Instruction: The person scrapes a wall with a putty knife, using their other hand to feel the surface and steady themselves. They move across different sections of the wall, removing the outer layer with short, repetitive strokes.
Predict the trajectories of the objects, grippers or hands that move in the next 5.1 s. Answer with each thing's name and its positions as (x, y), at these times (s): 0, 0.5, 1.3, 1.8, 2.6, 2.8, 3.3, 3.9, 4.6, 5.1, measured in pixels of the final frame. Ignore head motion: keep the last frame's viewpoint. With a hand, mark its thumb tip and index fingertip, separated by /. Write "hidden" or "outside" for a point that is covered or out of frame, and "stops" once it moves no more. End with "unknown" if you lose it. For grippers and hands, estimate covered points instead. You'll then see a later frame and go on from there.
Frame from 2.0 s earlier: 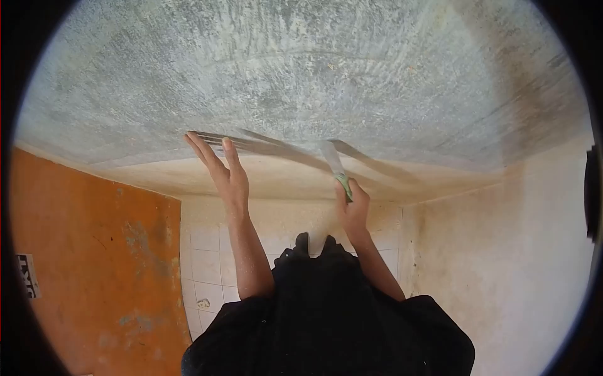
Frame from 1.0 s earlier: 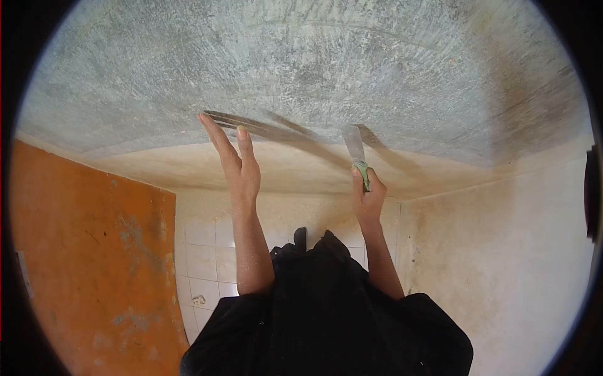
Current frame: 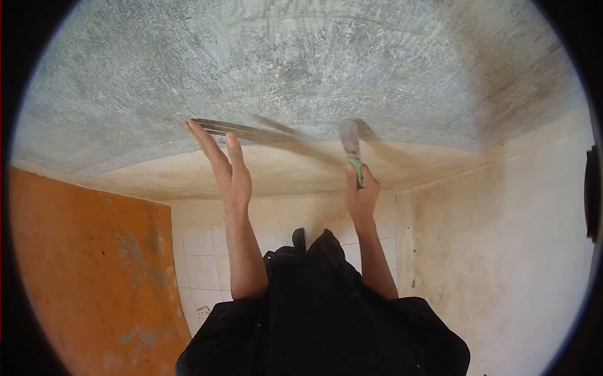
putty knife with green handle: (353, 154) (353, 157) (349, 157) (335, 161) (333, 158) (329, 161) (328, 164) (331, 167) (342, 166) (342, 160)
right hand: (350, 167)/(350, 170) (350, 168)/(349, 178) (342, 167)/(340, 176) (331, 171)/(325, 180) (330, 168)/(323, 179) (327, 170)/(320, 182) (327, 172)/(321, 187) (332, 177)/(328, 192) (341, 176)/(343, 184) (339, 169)/(343, 177)

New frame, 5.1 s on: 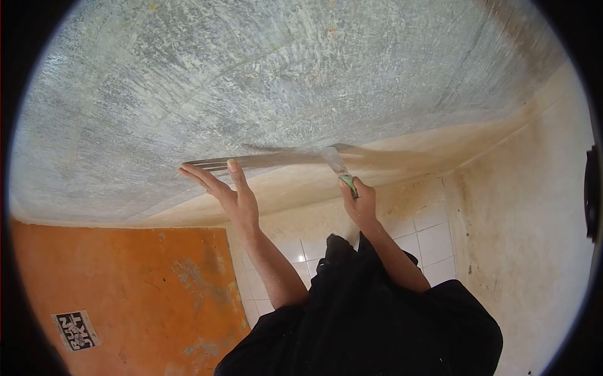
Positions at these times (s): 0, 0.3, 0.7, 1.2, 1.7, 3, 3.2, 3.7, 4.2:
right hand: (340, 183)/(348, 189) (338, 184)/(346, 189) (339, 184)/(346, 191) (329, 175)/(338, 182) (336, 184)/(339, 193) (343, 181)/(349, 191) (343, 182)/(348, 192) (339, 182)/(343, 190) (333, 180)/(338, 186)

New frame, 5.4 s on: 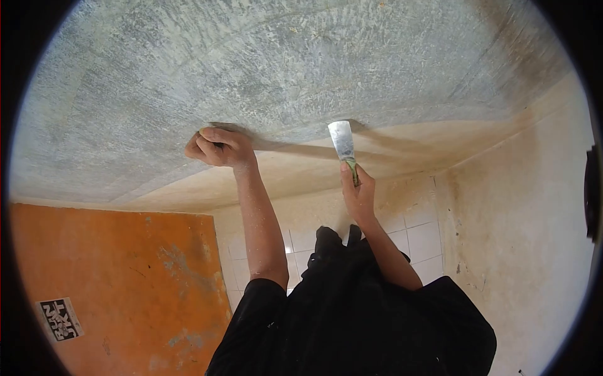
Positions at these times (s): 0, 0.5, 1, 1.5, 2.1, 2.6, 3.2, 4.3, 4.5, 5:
putty knife with green handle: (347, 155) (343, 135) (341, 158) (337, 158) (321, 141) (309, 164) (327, 158) (326, 159) (336, 156) (334, 164)
left hand: (205, 131)/(216, 130) (203, 132)/(215, 131) (203, 130)/(218, 136) (204, 130)/(217, 134) (274, 158)/(283, 150) (309, 177)/(314, 175) (329, 169)/(335, 172) (328, 168)/(342, 174) (337, 165)/(347, 168) (335, 167)/(346, 174)
right hand: (342, 167)/(341, 175) (336, 155)/(338, 158) (338, 170)/(336, 180) (332, 169)/(333, 176) (318, 150)/(309, 154) (393, 117)/(396, 98) (463, 90)/(498, 80) (464, 96)/(496, 80) (470, 101)/(495, 80) (468, 100)/(495, 81)

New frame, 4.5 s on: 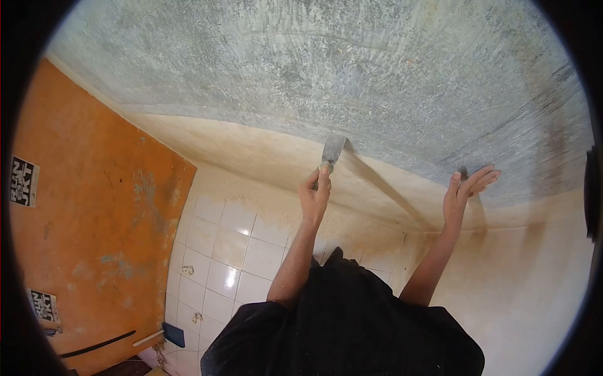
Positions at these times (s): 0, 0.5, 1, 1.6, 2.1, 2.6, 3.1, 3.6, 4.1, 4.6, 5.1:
putty knife with green handle: (328, 163) (323, 167) (336, 151) (321, 155) (324, 153) (327, 156) (322, 156) (326, 146) (354, 134) (359, 148) (356, 168)
left hand: (325, 169)/(331, 177) (322, 170)/(328, 181) (330, 160)/(335, 173) (317, 164)/(324, 172) (319, 161)/(326, 171) (322, 165)/(330, 178) (318, 162)/(328, 174) (321, 158)/(327, 169) (350, 150)/(355, 158) (360, 160)/(356, 169) (355, 176)/(349, 172)
right hand: (459, 171)/(491, 167) (458, 170)/(491, 167) (452, 163)/(491, 167) (451, 162)/(490, 169) (450, 163)/(489, 169) (451, 162)/(489, 169) (450, 161)/(490, 168) (442, 161)/(489, 168) (449, 169)/(488, 168) (471, 194)/(496, 186) (482, 206)/(498, 196)

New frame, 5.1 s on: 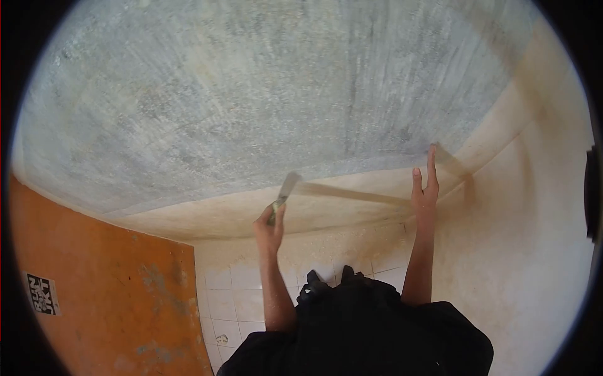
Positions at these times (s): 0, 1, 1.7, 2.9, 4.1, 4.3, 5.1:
putty knife with green handle: (282, 198) (373, 176) (447, 153) (543, 74) (556, 73) (553, 76) (550, 71)
left hand: (282, 206)/(280, 204) (374, 185)/(369, 183) (443, 156)/(448, 171) (536, 72)/(549, 91) (550, 69)/(562, 90) (548, 72)/(560, 93) (543, 70)/(555, 88)
right hand: (417, 168)/(431, 148) (445, 168)/(456, 154) (468, 161)/(477, 145) (477, 161)/(487, 146) (535, 87)/(538, 68) stops

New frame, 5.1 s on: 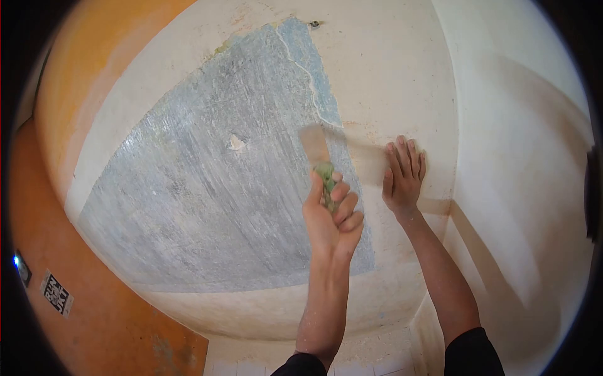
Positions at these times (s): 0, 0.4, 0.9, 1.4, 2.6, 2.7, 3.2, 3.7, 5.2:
putty knife with green handle: (322, 165) (310, 167) (325, 151) (337, 167) (344, 161) (338, 149) (331, 137) (326, 135) (320, 147)
left hand: (312, 173)/(336, 175) (302, 173)/(321, 174) (314, 159)/(338, 165) (327, 173)/(349, 179) (334, 163)/(358, 167) (326, 150)/(350, 154) (321, 139)/(346, 146) (319, 132)/(341, 139) (311, 146)/(330, 153)

